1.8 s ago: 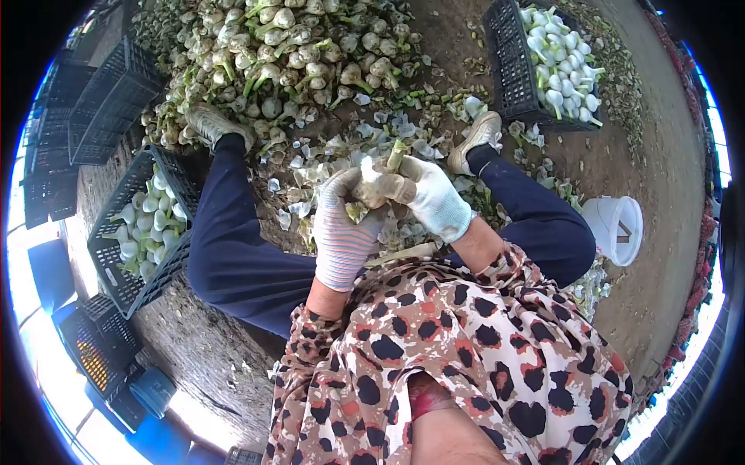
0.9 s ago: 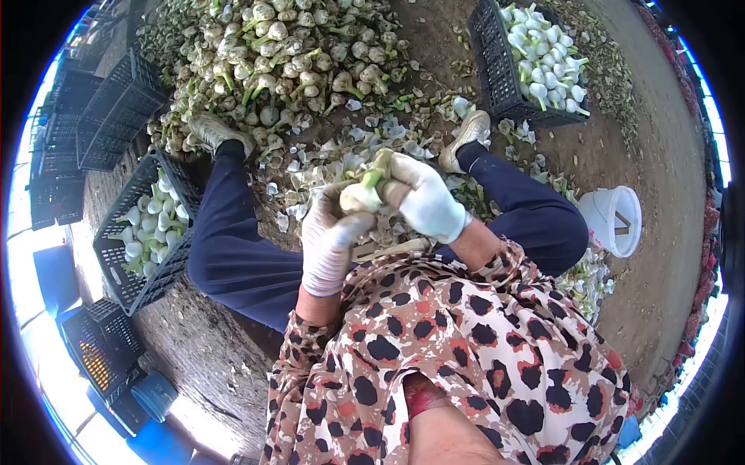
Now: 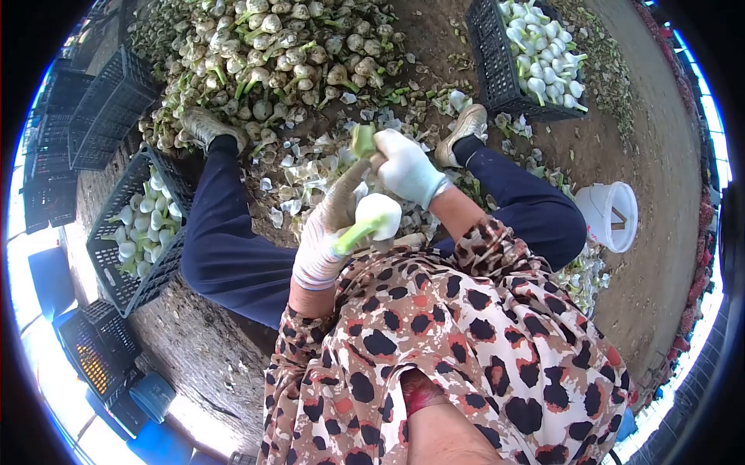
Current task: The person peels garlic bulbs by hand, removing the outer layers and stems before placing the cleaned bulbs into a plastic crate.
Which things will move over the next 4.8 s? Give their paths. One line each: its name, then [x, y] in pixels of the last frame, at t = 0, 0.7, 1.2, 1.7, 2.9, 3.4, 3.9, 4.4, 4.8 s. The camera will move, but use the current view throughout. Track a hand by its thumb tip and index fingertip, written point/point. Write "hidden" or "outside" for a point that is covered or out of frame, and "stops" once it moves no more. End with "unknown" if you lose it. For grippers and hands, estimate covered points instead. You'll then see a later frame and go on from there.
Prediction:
garlic bulb with green stem: [378, 216] [371, 173] [378, 177] [384, 189] hidden hidden hidden hidden hidden
garlic bulb with green stem: [365, 66] [365, 66] [365, 66] [365, 66] [366, 69] [325, 148] [351, 199] [352, 208] [358, 211]
left hand: [372, 228]/[364, 169] [295, 176]/[297, 165] [290, 165]/[293, 156] [288, 161]/[304, 171] [353, 167]/[352, 169] [353, 168]/[318, 134] [390, 226]/[324, 162] [395, 241]/[335, 172] [318, 203]/[368, 197]
right hand: [376, 153]/[372, 136] [392, 189]/[369, 166] [399, 186]/[372, 173] [403, 191]/[373, 178] [375, 88]/[383, 88] [388, 135]/[370, 116] [375, 184]/[360, 171] [383, 193]/[364, 184] [387, 181]/[374, 170]

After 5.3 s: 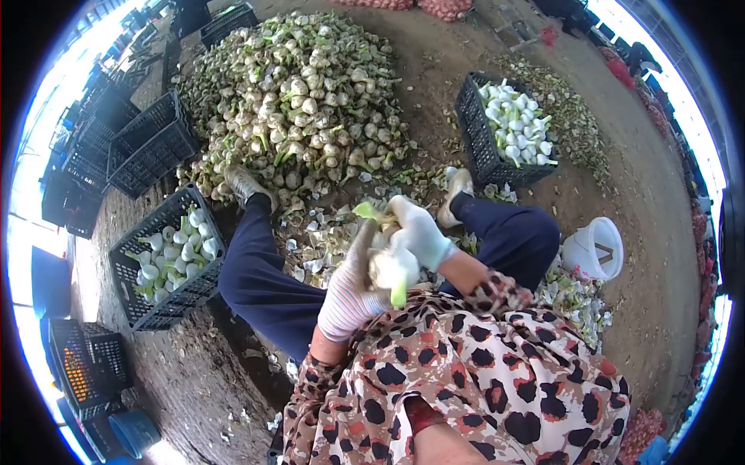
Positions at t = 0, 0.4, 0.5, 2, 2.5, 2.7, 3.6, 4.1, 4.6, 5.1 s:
garlic bulb with green stem: [393, 269] [385, 240] [391, 233] [330, 239] [328, 246] [333, 240] [169, 249] hidden hidden hidden
garlic bulb with green stem: hidden hidden hidden hidden hidden hidden hidden [377, 155] [350, 204] [325, 235]
left hand: [407, 290]/[372, 223] [394, 262]/[363, 221] [388, 255]/[365, 221] [318, 247]/[315, 238] [293, 252]/[300, 243] [247, 258]/[255, 246] [276, 239]/[291, 233] [334, 234]/[337, 232] [341, 226]/[323, 223] [333, 239]/[318, 221]
right hand: [381, 228]/[387, 218] [411, 239]/[384, 215] [413, 232]/[393, 207] [352, 248]/[333, 221] [342, 258]/[330, 234] [352, 255]/[336, 250] [288, 233]/[264, 209] [371, 158]/[378, 150] [367, 200]/[357, 194] [364, 217]/[353, 203]

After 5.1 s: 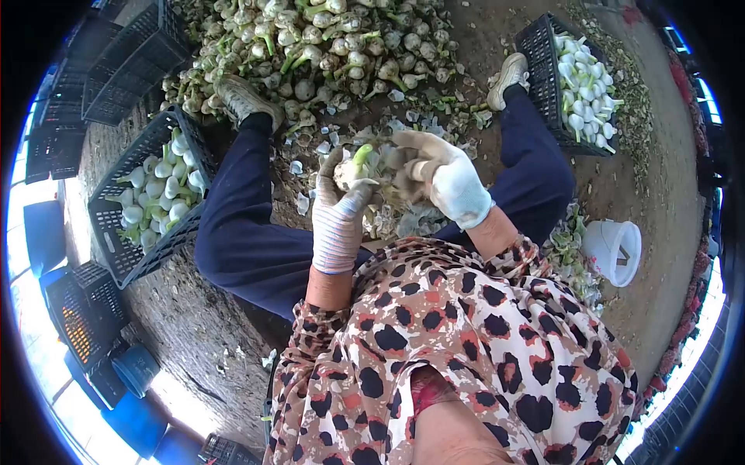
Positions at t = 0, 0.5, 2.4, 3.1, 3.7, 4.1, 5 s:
garlic bulb with green stem: [353, 174] [389, 193] [396, 194] [414, 189] [394, 201] [411, 184] hidden
left hand: [364, 185]/[345, 153] [396, 211]/[366, 167] [410, 222]/[380, 170] [306, 175]/[320, 172] [353, 173]/[365, 173] [404, 200]/[395, 170] [396, 203]/[395, 207]
right hand: [411, 166]/[396, 141] [409, 187]/[389, 169] [411, 185]/[387, 172] [430, 208]/[400, 166] [414, 198]/[389, 205] [429, 182]/[413, 194] [532, 56]/[519, 53]

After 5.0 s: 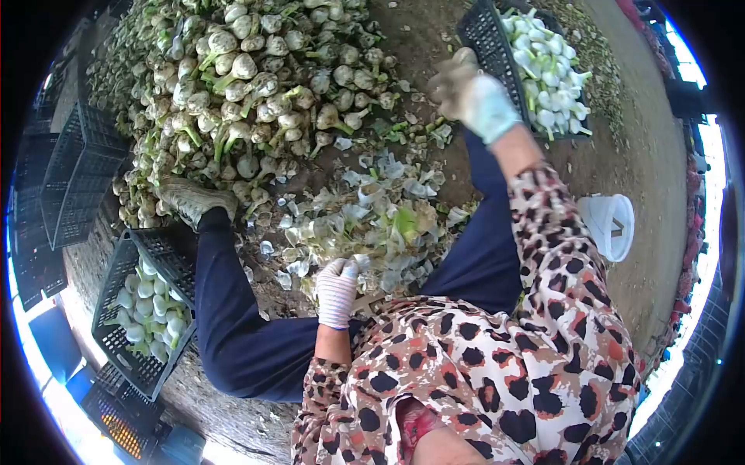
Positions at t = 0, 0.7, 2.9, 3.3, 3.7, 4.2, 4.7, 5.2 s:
garlic bulb with green stem: hidden [343, 244] [353, 305] [355, 296] [355, 304] [362, 271] [434, 181] hidden
left hand: [359, 261]/[359, 263] [359, 256]/[314, 221] [363, 326]/[322, 280] [353, 312]/[351, 294] [332, 302]/[340, 298] [277, 306]/[286, 295] [324, 284]/[318, 265] [356, 264]/[359, 283]
right hand: [453, 73]/[439, 71] [357, 232]/[351, 225] [392, 289]/[358, 260] [381, 301]/[354, 279] [378, 312]/[351, 293] [375, 293]/[354, 280] [442, 205]/[425, 186] [421, 139]/[407, 114]

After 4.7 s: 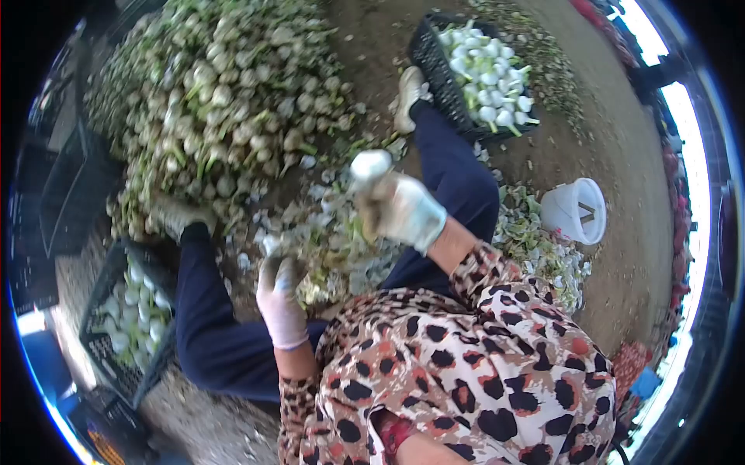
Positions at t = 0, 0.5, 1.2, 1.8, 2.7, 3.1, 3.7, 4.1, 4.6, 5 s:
garlic bulb with green stem: hidden hidden [298, 221] [320, 268] [328, 277] [328, 270] [338, 253] [338, 260] [322, 255] [328, 252]
left hand: [289, 263]/[285, 251] [320, 252]/[324, 271] [306, 226]/[288, 213] [353, 275]/[301, 238] [345, 284]/[315, 251] [334, 274]/[320, 252] [342, 272]/[313, 245] [334, 271]/[326, 262] [290, 270]/[298, 265] [234, 268]/[256, 252]
right hand: [378, 184]/[365, 172] [371, 145]/[359, 126] [327, 207]/[298, 205] [330, 257]/[314, 242] [347, 260]/[329, 258] [348, 251]/[340, 241] [357, 263]/[331, 233] [361, 272]/[331, 245] [342, 259]/[320, 237] [352, 262]/[323, 248]

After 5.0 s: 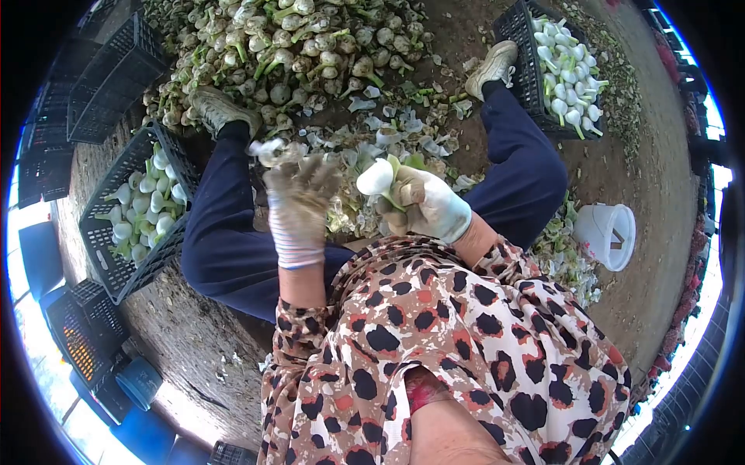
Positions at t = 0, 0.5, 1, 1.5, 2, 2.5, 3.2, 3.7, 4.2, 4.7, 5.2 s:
garlic bulb with green stem: [375, 178] [381, 159] [571, 85] hidden hidden hidden hidden hidden hidden hidden hidden
garlic bulb with green stem: hidden hidden hidden hidden [370, 111] [363, 179] [354, 236] [384, 274] [386, 224] [372, 219] [390, 215]
left hand: [274, 170]/[299, 160] [372, 179]/[370, 173] [321, 166]/[332, 167] [369, 189]/[362, 169] [350, 149]/[348, 149] [377, 201]/[347, 157] [341, 249]/[370, 216] [377, 307]/[373, 227] [371, 248]/[360, 217] [345, 227]/[354, 224] [288, 198]/[297, 189]
right hand: [396, 194]/[370, 173] [398, 199]/[394, 142] [574, 96]/[573, 85] [419, 67]/[420, 57] [380, 120]/[369, 99] [375, 171]/[362, 158] [378, 221]/[368, 208] [399, 195]/[388, 179] [403, 245]/[382, 203] [397, 241]/[370, 201] [411, 237]/[374, 234]

